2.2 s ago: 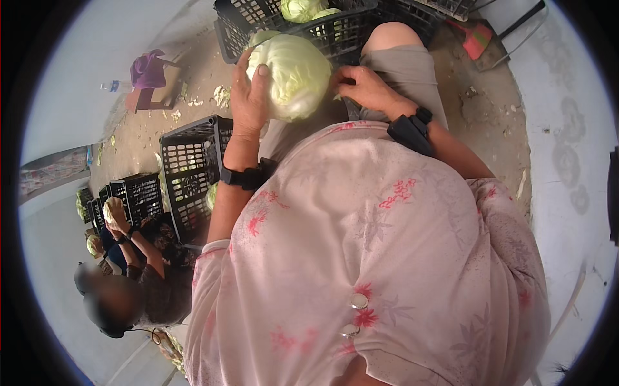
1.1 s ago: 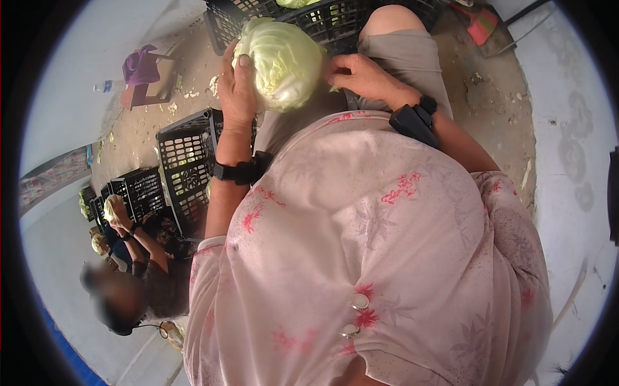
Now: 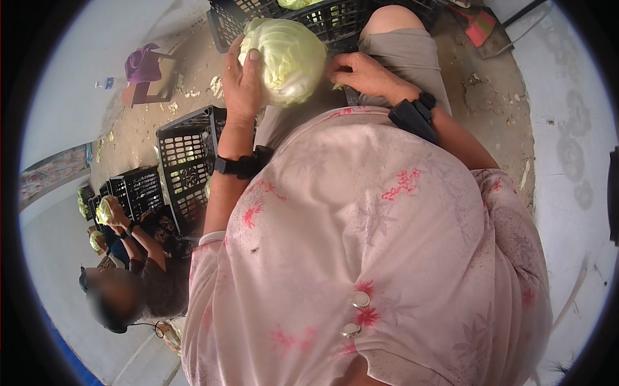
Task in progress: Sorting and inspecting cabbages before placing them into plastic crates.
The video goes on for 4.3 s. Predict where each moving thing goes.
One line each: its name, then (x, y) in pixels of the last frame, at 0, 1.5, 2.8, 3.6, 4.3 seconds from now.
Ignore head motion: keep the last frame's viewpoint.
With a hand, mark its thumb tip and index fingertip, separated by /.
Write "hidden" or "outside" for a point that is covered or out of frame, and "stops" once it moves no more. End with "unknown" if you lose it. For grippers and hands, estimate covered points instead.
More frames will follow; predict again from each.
pale green cabbage: (282, 62) (282, 61) (282, 61) (282, 58) (238, 81)
left hand: (252, 51)/(244, 37) (250, 49)/(242, 37) (248, 47)/(241, 37) (246, 40)/(244, 32) (192, 90)/(196, 70)
right hand: (333, 78)/(330, 76) (328, 79)/(327, 77) (330, 81)/(328, 78) (328, 81)/(325, 77) (312, 95)/(312, 92)

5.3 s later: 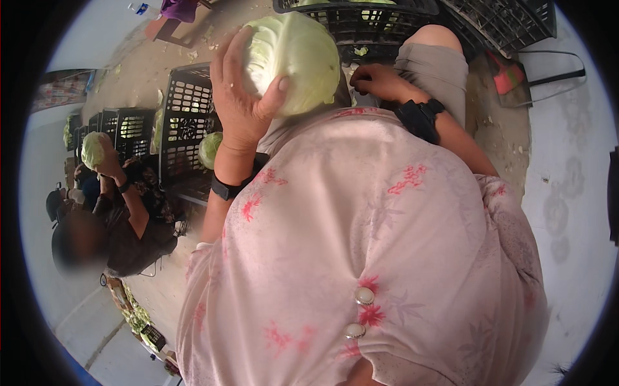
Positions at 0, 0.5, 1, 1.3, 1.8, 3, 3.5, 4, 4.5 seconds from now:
pale green cabbage: (291, 64) (304, 62) (281, 61) (278, 55) (286, 40) (309, 37) (312, 37) stops
left hand: (290, 76)/(249, 29) (320, 83)/(288, 27) (287, 79)/(246, 30) (281, 69)/(243, 29) (282, 52)/(251, 17) (302, 47)/(274, 8) (305, 44)/(276, 8) (308, 40)/(276, 5) (305, 45)/(280, 5)
right hand: (355, 85)/(353, 84) (355, 72)/(351, 70) (339, 48)/(332, 43) (323, 40)/(317, 27) (319, 44)/(301, 25) (346, 21)/(348, 15) (348, 15)/(347, 11) (351, 8)/(346, 10) (353, 4)/(347, 10)

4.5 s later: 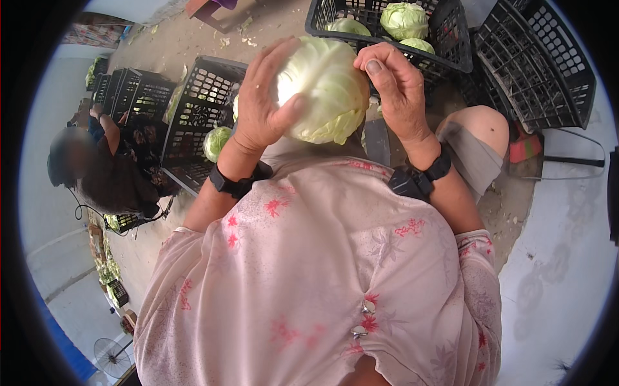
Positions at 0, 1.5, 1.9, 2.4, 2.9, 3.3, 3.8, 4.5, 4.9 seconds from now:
pale green cabbage: (321, 90) (327, 88) (326, 87) (328, 86) (328, 84) (328, 84) (329, 83) (316, 88) (298, 89)
right hand: (368, 62)/(362, 65) (372, 58)/(366, 61) (373, 58)/(363, 61) (374, 57)/(368, 62) (373, 57)/(367, 62) (373, 57)/(367, 61) (376, 54)/(369, 58) (365, 58)/(361, 64) (360, 59)/(349, 62)

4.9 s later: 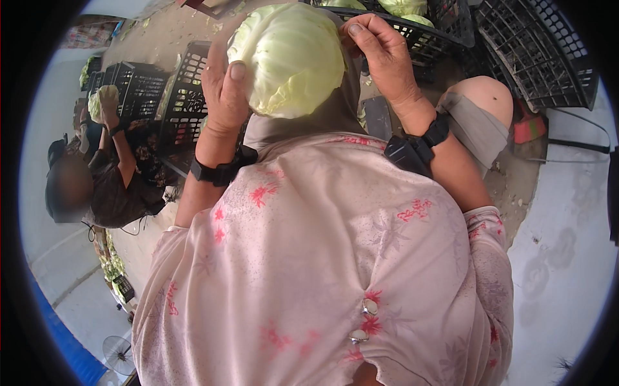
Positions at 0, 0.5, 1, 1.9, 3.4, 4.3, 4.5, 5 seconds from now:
pale green cabbage: (287, 60) (295, 64) (302, 63) (308, 60) (328, 62) (330, 64) stops
left hand: (242, 59)/(246, 17) (262, 67)/(251, 19) (272, 65)/(261, 17) (288, 56)/(272, 10) (330, 77)/(301, 12) (329, 76)/(303, 11) (332, 75)/(306, 10) (331, 72)/(310, 10)
right hand: (353, 28)/(342, 32) (350, 33)/(343, 35) (354, 32)/(349, 33) (362, 25)/(344, 25) (376, 25)/(349, 26) (376, 24)/(348, 26) (378, 22)/(349, 24) (381, 21)/(350, 24)

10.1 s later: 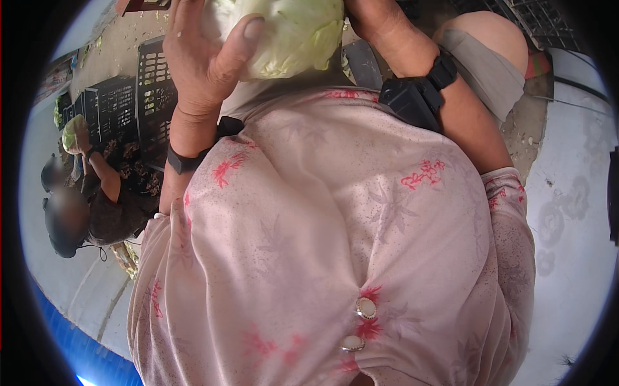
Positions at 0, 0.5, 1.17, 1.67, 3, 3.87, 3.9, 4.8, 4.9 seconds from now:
pale green cabbage: (280, 33) (282, 35) (281, 34) (279, 30) (303, 30) (307, 8) (303, 11) stops
left hand: (280, 35)/outside (280, 29)/outside (285, 31)/outside (271, 26)/outside (222, 31)/(239, 6) outside outside (228, 2)/outside (231, 2)/outside

